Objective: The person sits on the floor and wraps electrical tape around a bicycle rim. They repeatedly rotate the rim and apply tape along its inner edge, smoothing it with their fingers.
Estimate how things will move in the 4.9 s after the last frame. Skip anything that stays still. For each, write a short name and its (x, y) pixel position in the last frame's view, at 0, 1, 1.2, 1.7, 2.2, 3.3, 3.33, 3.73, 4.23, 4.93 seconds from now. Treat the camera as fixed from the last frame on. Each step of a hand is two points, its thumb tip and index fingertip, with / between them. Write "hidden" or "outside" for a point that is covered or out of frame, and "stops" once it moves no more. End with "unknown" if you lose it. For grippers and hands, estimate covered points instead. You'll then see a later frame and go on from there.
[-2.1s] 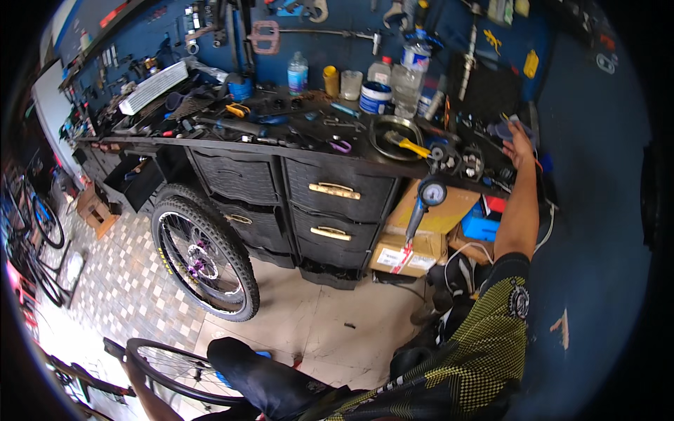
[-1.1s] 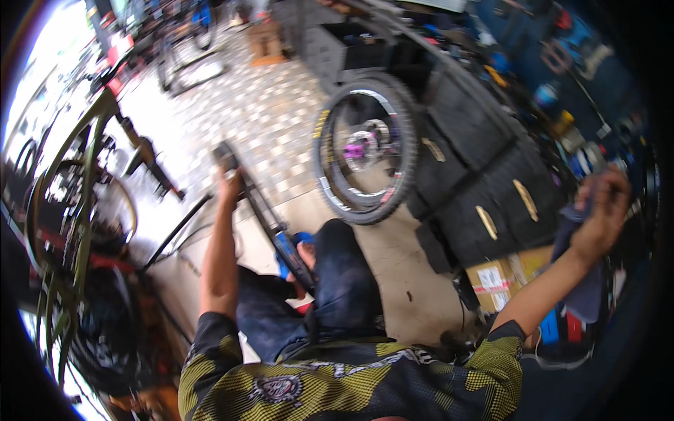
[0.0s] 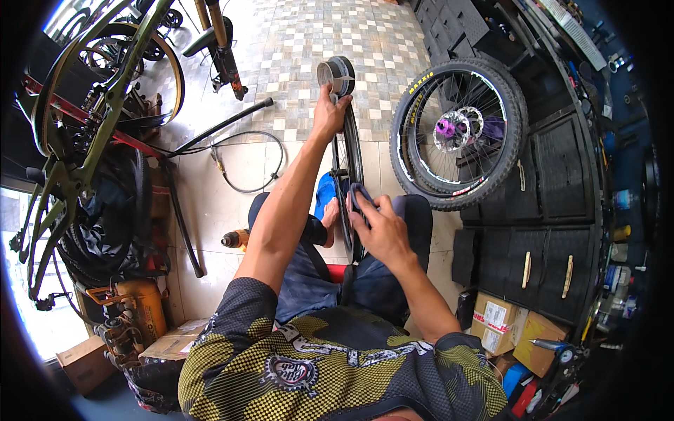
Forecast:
black spoked bicycle rim: (350, 181) (355, 183) (359, 185) (356, 178) (356, 183) (357, 203) (357, 202) (353, 192) (357, 197) (351, 171)
roll of black tape: (336, 76) (354, 76) (359, 76) (354, 72) (352, 75) (360, 128) (360, 128) (348, 121) (355, 127) (347, 122)
blue-grey cloth: (359, 202) (376, 229) (381, 240) (371, 189) (380, 259) (379, 225) (376, 225) (367, 164) (371, 175) (355, 182)
left hand: (350, 96)/(331, 86) (367, 98)/(347, 85) (371, 99)/(351, 84) (367, 95)/(348, 82) (368, 98)/(345, 82) (363, 156)/(353, 134) (363, 156)/(353, 135) (355, 152)/(344, 132) (369, 159)/(355, 139) (362, 134)/(362, 130)
right hand: (354, 214)/(357, 194) (363, 238)/(368, 212) (362, 263)/(367, 239) (370, 213)/(374, 178) (358, 278)/(365, 255) (372, 224)/(377, 219) (370, 224)/(377, 219) (359, 165)/(370, 164) (364, 172)/(367, 159) (352, 180)/(356, 162)

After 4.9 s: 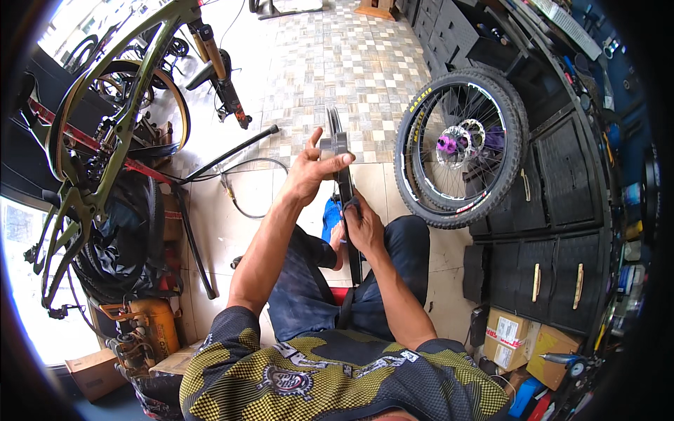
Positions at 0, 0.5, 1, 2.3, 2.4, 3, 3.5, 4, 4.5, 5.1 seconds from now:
roll of black tape: (334, 149) (335, 141) (319, 96) (323, 72) (323, 73) (324, 88) (324, 90) (325, 94) (324, 94) (331, 94)
blue-grey cloth: (352, 206) (352, 206) (349, 211) (354, 221) (354, 220) (354, 221) (353, 220) (353, 220) (359, 209) (363, 150)
left hand: (348, 160)/(350, 156) (350, 146)/(344, 140) (331, 97)/(329, 94) (339, 87)/(330, 85) (339, 88)/(330, 86) (340, 101)/(333, 98) (340, 102)/(333, 98) (339, 110)/(330, 105) (341, 108)/(334, 108) (348, 108)/(339, 106)
right hand: (347, 205)/(351, 187) (348, 206)/(351, 187) (347, 209)/(349, 190) (352, 216)/(355, 201) (352, 216)/(355, 201) (351, 218)/(356, 203) (352, 218)/(356, 204) (350, 218)/(355, 202) (352, 203)/(360, 192) (343, 119)/(351, 117)

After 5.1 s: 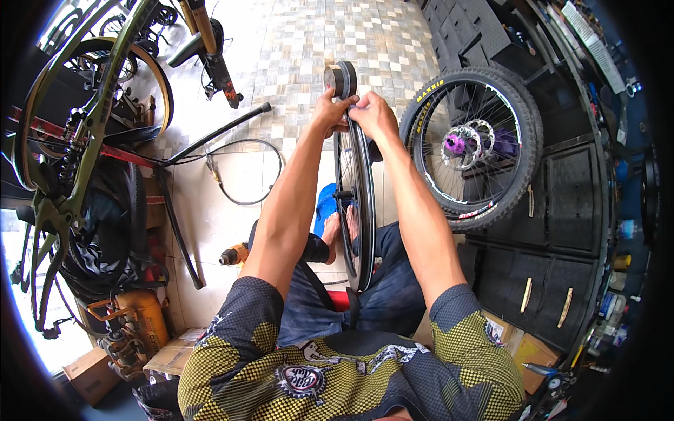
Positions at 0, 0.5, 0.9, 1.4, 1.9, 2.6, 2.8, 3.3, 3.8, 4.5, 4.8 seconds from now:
black spoked bicycle rim: (355, 196) (358, 199) (359, 213) (355, 209) (355, 198) (356, 196) (358, 197) (356, 195) (358, 194) stops
roll of black tape: (340, 80) (350, 82) (354, 153) (355, 160) (349, 96) (336, 22) (330, 5) (337, 16) (337, 34) (333, 54) (334, 66)
blue-grey cloth: (374, 151) (378, 255) (372, 210) (361, 218) (362, 221) (364, 227) (365, 227) (365, 230) stops
left hand: (359, 99)/(348, 94) (364, 105)/(351, 96) (372, 183)/(362, 163) (372, 181)/(370, 163) (356, 90)/(354, 77) (334, 3)/(341, 3) (350, 15)/(348, 8) (353, 35)/(340, 25) (357, 53)/(340, 43) (352, 72)/(337, 64) (350, 80)/(338, 74)
right hand: (354, 113)/(363, 110) (369, 246)/(382, 243) (366, 211)/(375, 193) (360, 219)/(364, 195) (361, 224)/(365, 200) (362, 227)/(365, 205) (362, 228)/(365, 206) stops

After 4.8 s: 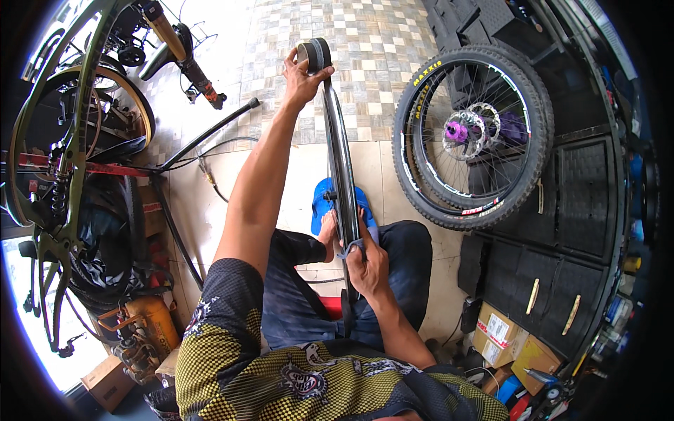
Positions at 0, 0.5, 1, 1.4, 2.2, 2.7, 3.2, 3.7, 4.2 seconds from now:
black spoked bicycle rim: (342, 196) (342, 197) (342, 197) (341, 198) (349, 196) (349, 194) (349, 198) (346, 215) (340, 210)
roll of black tape: (314, 56) (315, 64) (317, 66) (312, 68) (316, 70) (315, 70) (322, 69) (324, 158) (318, 180)
blue-grey cloth: (353, 247) (353, 247) (353, 247) (351, 246) (364, 172) (356, 139) (370, 258) (364, 209) (345, 222)
left hand: (332, 70)/(320, 64) (335, 78)/(324, 72) (336, 79)/(325, 74) (332, 81)/(318, 79) (334, 82)/(326, 85) (337, 82)/(325, 80) (344, 87)/(332, 86) (350, 182)/(344, 167) (343, 205)/(338, 179)
right hand: (352, 244)/(357, 216) (352, 245)/(357, 215) (351, 244)/(357, 216) (350, 244)/(356, 216) (337, 135)/(343, 128) (337, 115)/(342, 110) (359, 250)/(362, 245) (351, 207)/(364, 182) (341, 226)/(349, 201)

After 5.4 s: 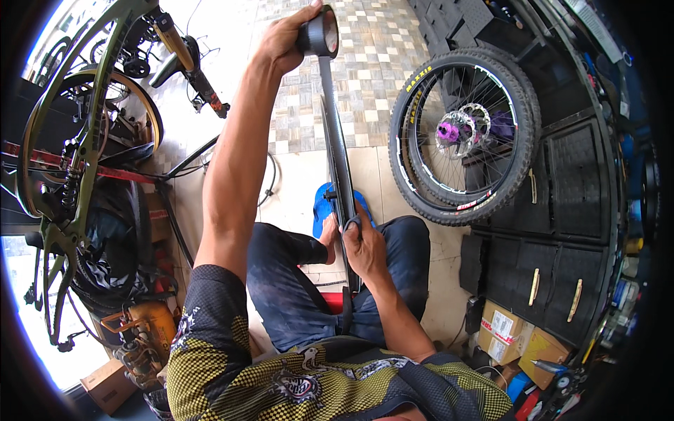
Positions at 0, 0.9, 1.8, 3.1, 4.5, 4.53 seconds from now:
roll of black tape: (318, 33) (308, 19) (314, 45) (317, 49) (320, 80) (320, 80)
blue-grey cloth: (352, 223) (354, 230) (354, 233) stops
left hand: (316, 8)/(325, 15) (326, 29)/(322, 24) (331, 50)/(323, 53) (336, 56)/(328, 58) (336, 85)/(326, 86) (337, 85)/(329, 87)

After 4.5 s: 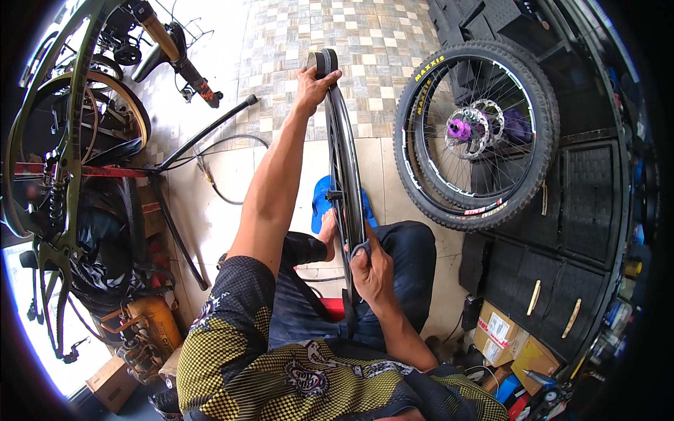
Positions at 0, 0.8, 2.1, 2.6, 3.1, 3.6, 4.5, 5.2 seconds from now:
black spoked bicycle rim: (348, 195) (349, 192) (345, 217) (341, 214) (341, 203) (342, 200) (345, 194) (347, 191)
roll of black tape: (322, 64) (318, 64) (327, 160) (318, 200) (239, 3) outside (318, 15) (321, 39)
blue-grey cloth: (359, 249) (373, 169) (357, 220) (350, 230) (352, 232) (353, 240) (359, 250) (359, 253)
left hand: (341, 71)/(332, 73) (342, 71)/(333, 77) (354, 193)/(346, 175) (323, 217)/(319, 173) outside outside (337, 32)/(327, 20) (341, 57)/(328, 49)
right hand: (357, 246)/(363, 218) (345, 112)/(351, 104) (347, 220)/(354, 198) (348, 232)/(353, 204) (348, 235)/(353, 209) (352, 240)/(357, 215) (355, 246)/(360, 218) (358, 250)/(362, 222)

